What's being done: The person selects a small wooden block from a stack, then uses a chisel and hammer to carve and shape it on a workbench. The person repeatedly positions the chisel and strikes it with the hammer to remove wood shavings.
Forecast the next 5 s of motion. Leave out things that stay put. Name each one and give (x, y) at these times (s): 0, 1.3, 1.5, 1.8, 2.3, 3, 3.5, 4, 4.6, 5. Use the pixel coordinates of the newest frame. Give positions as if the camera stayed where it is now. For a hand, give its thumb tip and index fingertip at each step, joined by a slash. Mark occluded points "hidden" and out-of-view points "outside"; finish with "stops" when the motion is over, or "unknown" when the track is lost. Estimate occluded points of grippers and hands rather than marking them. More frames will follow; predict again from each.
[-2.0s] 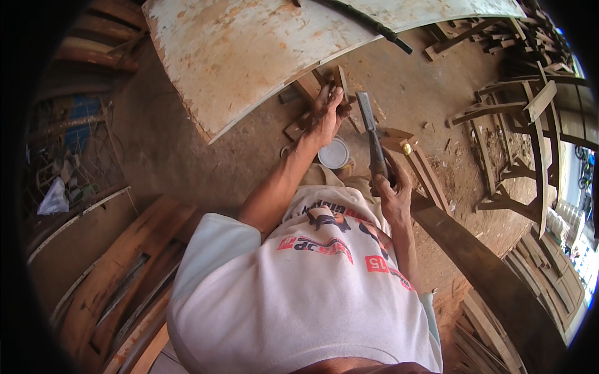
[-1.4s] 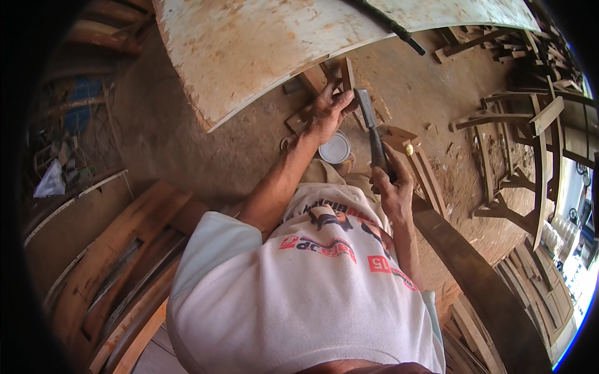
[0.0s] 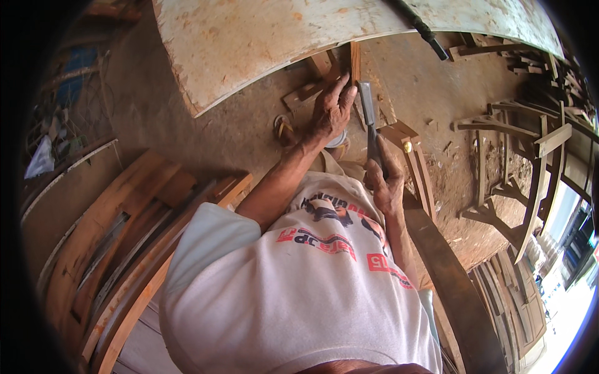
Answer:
small wooden block: (355, 64) (360, 65) (361, 68) (335, 75) (342, 69) (343, 67) (344, 67) (344, 68) (349, 70) (343, 64)
steel chisel with dark handle: (371, 127) (379, 116) (375, 121) (390, 119) (371, 107) (372, 101) (375, 120) (366, 103) (381, 118) (374, 112)
left hand: (355, 89)/(347, 75) (361, 89)/(348, 73) (361, 92)/(350, 75) (340, 88)/(328, 80) (350, 94)/(339, 81) (356, 91)/(341, 76) (351, 92)/(342, 74) (353, 96)/(344, 78) (357, 97)/(342, 69) (351, 93)/(342, 70)
right hand: (370, 163)/(378, 138) (382, 149)/(386, 126) (378, 149)/(381, 124) (389, 150)/(393, 127) (382, 141)/(380, 115) (381, 141)/(383, 114) (389, 151)/(384, 131) (376, 132)/(372, 115) (382, 153)/(387, 128) (383, 143)/(383, 119)

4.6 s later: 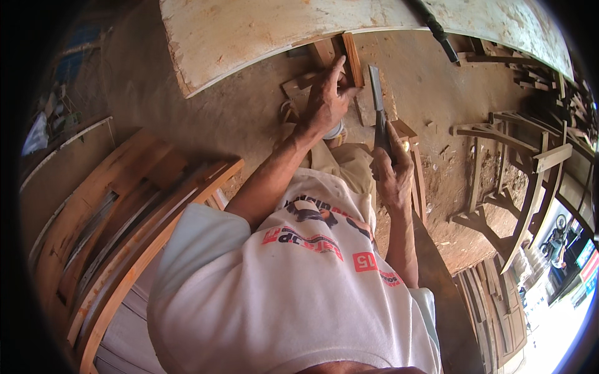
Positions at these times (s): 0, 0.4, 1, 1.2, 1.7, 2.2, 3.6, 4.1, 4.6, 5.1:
steel chisel with dark handle: (380, 112) (374, 105) (373, 96) (375, 99) (372, 90) (372, 96) (369, 87) (374, 111) (366, 76) (370, 75)
right hand: (378, 148)/(386, 123) (380, 138)/(383, 113) (378, 125)/(381, 104) (382, 131)/(387, 109) (378, 128)/(381, 107) (377, 117)/(380, 93) (379, 120)/(377, 100) (381, 139)/(383, 115) (374, 109)/(377, 84) (376, 106)/(379, 83)

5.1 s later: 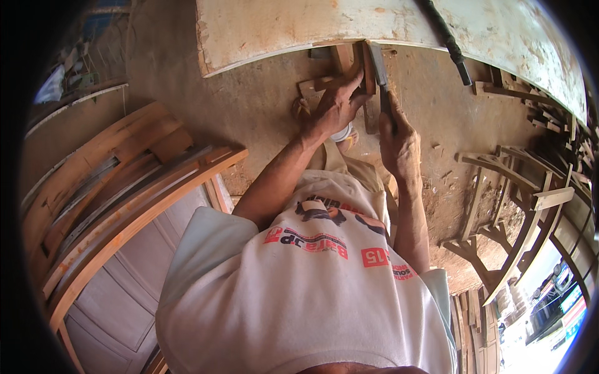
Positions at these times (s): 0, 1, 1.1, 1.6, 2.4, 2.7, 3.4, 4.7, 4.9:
steel chisel with dark handle: (384, 88) (382, 110) (383, 116) (386, 117) (383, 111) (379, 100) (380, 87) (382, 119) (381, 110)
right hand: (385, 119)/(392, 97) (385, 142)/(387, 123) (384, 148)/(388, 127) (385, 149)/(393, 126) (381, 141)/(390, 120) (377, 131)/(384, 112) (380, 113)/(383, 96) (384, 153)/(391, 127) (381, 140)/(389, 115)

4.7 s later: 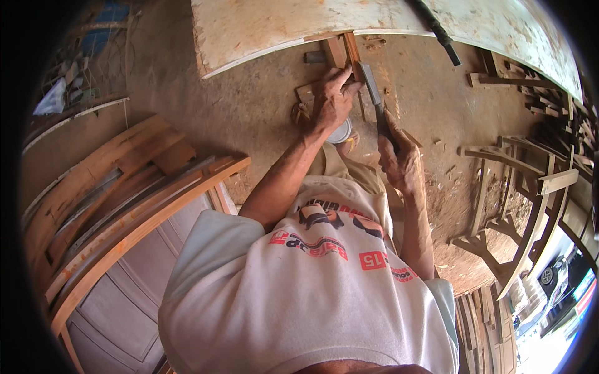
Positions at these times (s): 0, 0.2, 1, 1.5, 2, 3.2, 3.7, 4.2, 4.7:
steel chisel with dark handle: (378, 107) (376, 97) (380, 106) (370, 87) (373, 88) (382, 114) (373, 111) (371, 82) (374, 100)
right hand: (383, 139)/(388, 114) (379, 126)/(385, 102) (386, 137)/(388, 114) (378, 113)/(381, 94) (376, 117)/(380, 97) (388, 146)/(392, 124) (375, 139)/(380, 118) (374, 119)/(378, 100) (381, 130)/(380, 112)

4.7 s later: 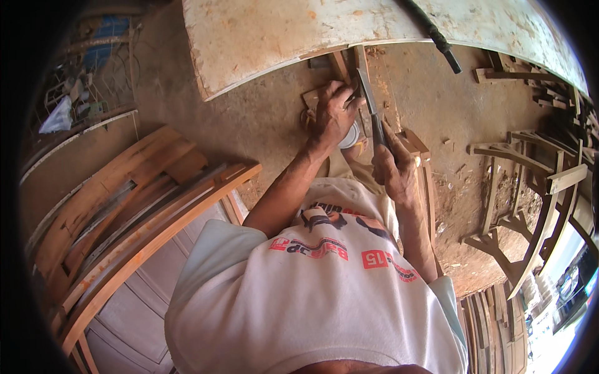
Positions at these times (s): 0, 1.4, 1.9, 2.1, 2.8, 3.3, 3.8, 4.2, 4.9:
steel chisel with dark handle: (374, 115) (383, 119) (377, 107) (379, 102) (377, 87) (384, 101) (378, 86) (379, 86) (382, 107)
right hand: (381, 146)/(381, 126) (392, 144)/(386, 126) (387, 136)/(382, 119) (386, 135)/(382, 117) (386, 117)/(383, 98) (389, 131)/(394, 109) (385, 116)/(389, 93) (384, 116)/(388, 95) (389, 128)/(385, 110)

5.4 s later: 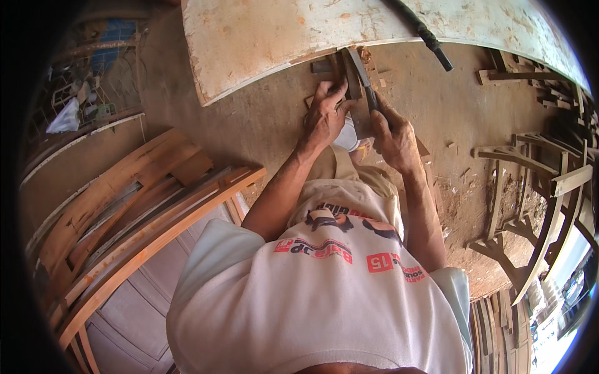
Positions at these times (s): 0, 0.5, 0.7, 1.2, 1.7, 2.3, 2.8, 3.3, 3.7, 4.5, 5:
small wooden block: (350, 74) (350, 73) (352, 71) (351, 71) (355, 72) (341, 61) (351, 74) (349, 67) (348, 68) (348, 74) (352, 73)
steel chisel with dark handle: (368, 88) (366, 88) (376, 114) (370, 105) (401, 118) (421, 134) (380, 117) (375, 127) (369, 118) (363, 94) (379, 128)
left hand: (352, 106)/(347, 85) (356, 103)/(349, 83) (358, 103)/(348, 85) (356, 101)/(349, 82) (349, 92)/(355, 67) (344, 75)/(332, 68) (354, 100)/(340, 83) (353, 98)/(346, 87) (352, 99)/(346, 83) (359, 101)/(349, 85) (359, 100)/(348, 82)
right hand: (376, 121)/(376, 101) (375, 119)/(378, 96) (382, 139)/(385, 115) (373, 126)/(380, 104) (399, 150)/(402, 133) (409, 170)/(418, 147) (386, 160)/(391, 131) (379, 163)/(388, 133) (372, 154)/(381, 126) (366, 129)/(376, 106) (380, 167)/(390, 146)

